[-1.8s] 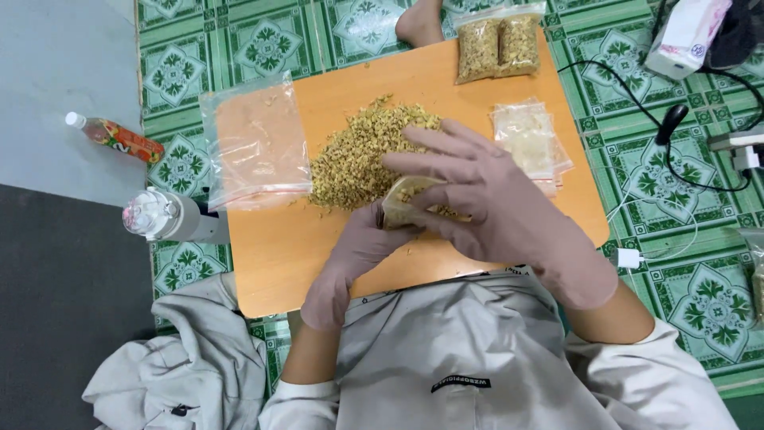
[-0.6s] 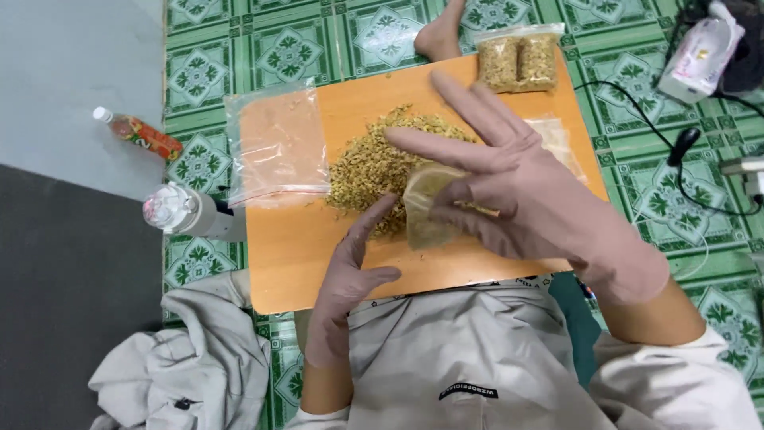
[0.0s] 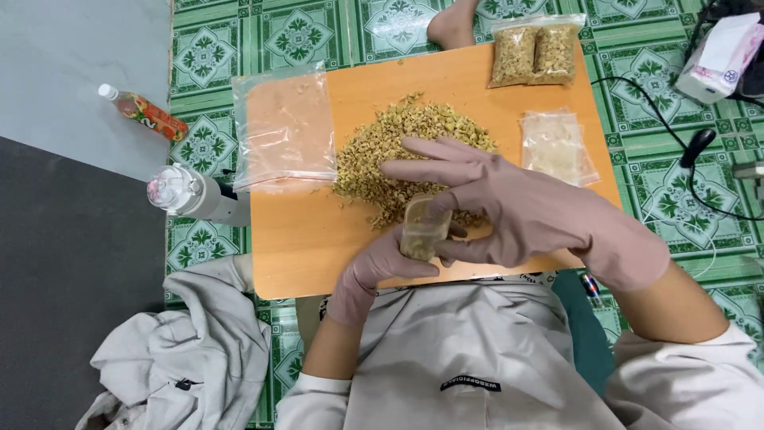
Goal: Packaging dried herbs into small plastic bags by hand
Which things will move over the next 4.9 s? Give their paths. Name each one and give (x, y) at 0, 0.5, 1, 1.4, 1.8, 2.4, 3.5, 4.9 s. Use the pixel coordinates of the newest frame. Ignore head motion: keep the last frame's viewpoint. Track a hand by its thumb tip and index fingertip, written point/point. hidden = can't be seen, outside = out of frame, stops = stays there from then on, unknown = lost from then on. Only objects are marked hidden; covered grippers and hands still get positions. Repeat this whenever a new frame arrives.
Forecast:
small open plastic bag of herbs: (424, 229) (423, 228) (305, 249) (252, 271) (262, 263) (253, 269) (304, 234) (347, 189)
large empty clear zip bag: (284, 129) (284, 129) (284, 129) (284, 129) (275, 114) (285, 106) stops
left hand: (432, 276)/(447, 244) (431, 273)/(444, 242) (333, 260)/(305, 228) (285, 253)/(249, 245) (288, 250)/(255, 241) (283, 253)/(252, 244) (328, 232)/(295, 218) (356, 203)/(342, 166)
right hand: (443, 249)/(427, 229) (443, 256)/(428, 235) (362, 204)/(347, 199) (295, 225)/(282, 202) (270, 216)/(264, 185) (329, 196)/(334, 160) (334, 210)/(321, 199) (430, 162)/(406, 126)

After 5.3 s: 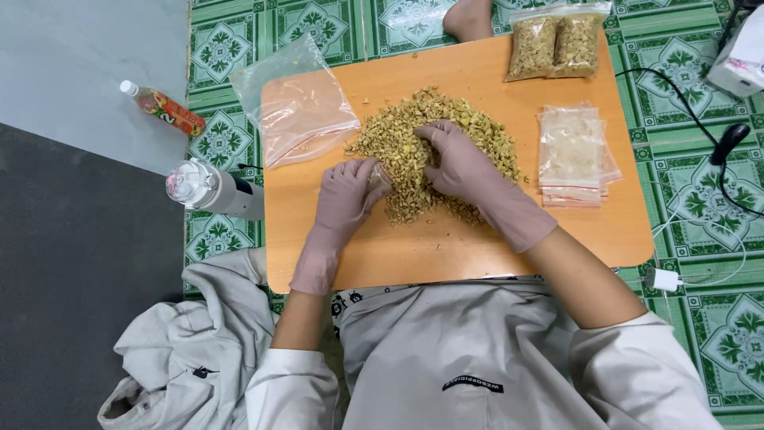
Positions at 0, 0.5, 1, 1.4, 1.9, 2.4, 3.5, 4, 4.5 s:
right hand: (433, 169)/(417, 132) (418, 168)/(417, 138) (415, 160)/(407, 149) (423, 193)/(417, 153) (406, 173)/(403, 158) (406, 176)/(397, 164) (453, 148)/(429, 131) (413, 207)/(413, 166) (407, 176)/(399, 167)

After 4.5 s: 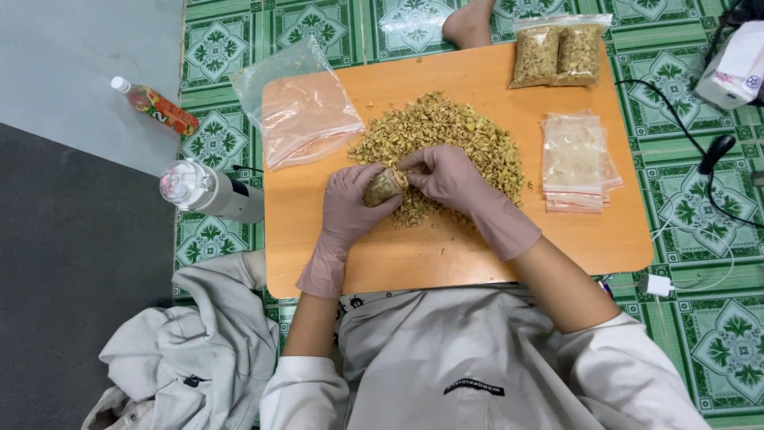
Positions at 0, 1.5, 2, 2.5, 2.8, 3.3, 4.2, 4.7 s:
small open plastic bag of herbs: (386, 186) (382, 180) (388, 177) (382, 178) (367, 181) (347, 188) (345, 200) (335, 197)
left hand: (399, 200)/(383, 165) (393, 189)/(379, 159) (395, 188)/(394, 155) (397, 189)/(355, 142) (392, 183)/(359, 152) (382, 182)/(353, 162) (370, 187)/(348, 180) (359, 187)/(330, 169)
right hand: (411, 179)/(403, 170) (439, 170)/(425, 145) (416, 189)/(396, 153) (408, 164)/(400, 155) (408, 159)/(391, 160) (432, 166)/(413, 159) (503, 202)/(495, 192) (505, 202)/(495, 194)

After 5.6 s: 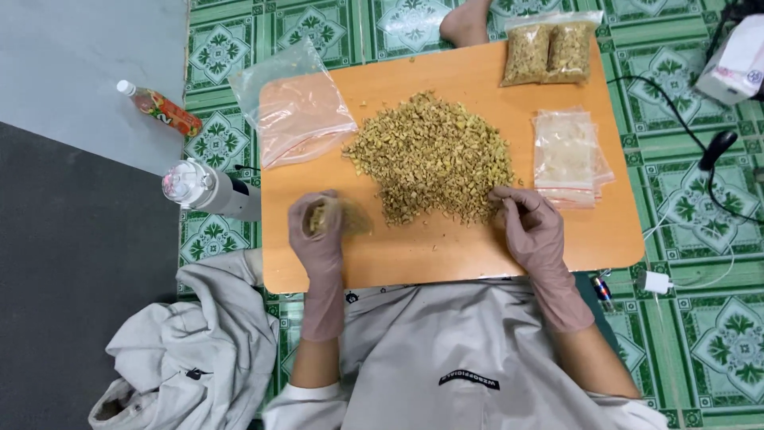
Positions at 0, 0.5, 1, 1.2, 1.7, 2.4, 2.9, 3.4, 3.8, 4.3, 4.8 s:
small open plastic bag of herbs: (334, 217) (331, 226) (383, 206) (397, 200) (413, 192) (407, 193) (401, 197) (375, 214) (385, 210) (371, 218) (331, 210)
left hand: (356, 206)/(334, 199) (356, 218)/(325, 204) (403, 216)/(368, 183) (418, 210)/(388, 176) (436, 200)/(408, 169) (435, 197)/(397, 172) (420, 204)/(394, 178) (396, 217)/(359, 191) (394, 212)/(379, 187) (379, 230)/(367, 217) (330, 223)/(323, 212)
right hand: (501, 204)/(492, 196) (483, 223)/(508, 171) (457, 197)/(462, 157) (462, 184)/(462, 158) (438, 178)/(423, 161) (429, 184)/(396, 158) (439, 149)/(418, 145) (437, 139)/(432, 137) (403, 193)/(377, 183) (410, 192)/(365, 201) (429, 172)/(400, 168)

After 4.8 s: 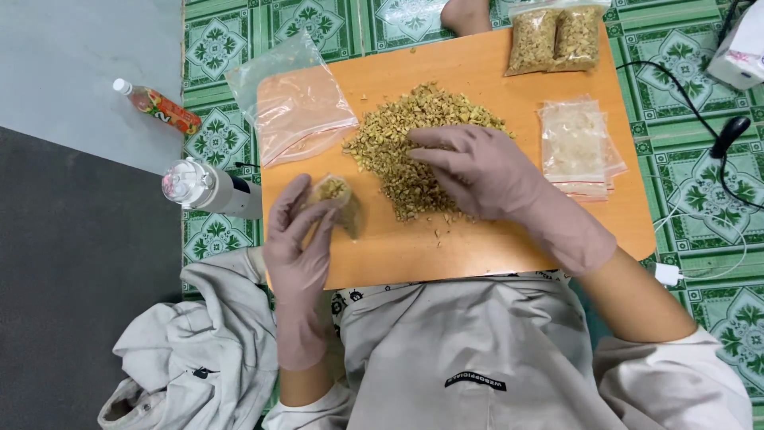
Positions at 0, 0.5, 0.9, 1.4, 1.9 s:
small open plastic bag of herbs: (335, 201) (357, 217) (365, 222) stops
left hand: (335, 214)/(327, 202) (351, 239)/(349, 227) (368, 247)/(360, 231) (357, 235)/(355, 231) (346, 239)/(340, 229)
right hand: (437, 158)/(407, 155) (470, 168)/(455, 152) (462, 174)/(437, 156) (456, 175)/(443, 158) (468, 163)/(455, 148)

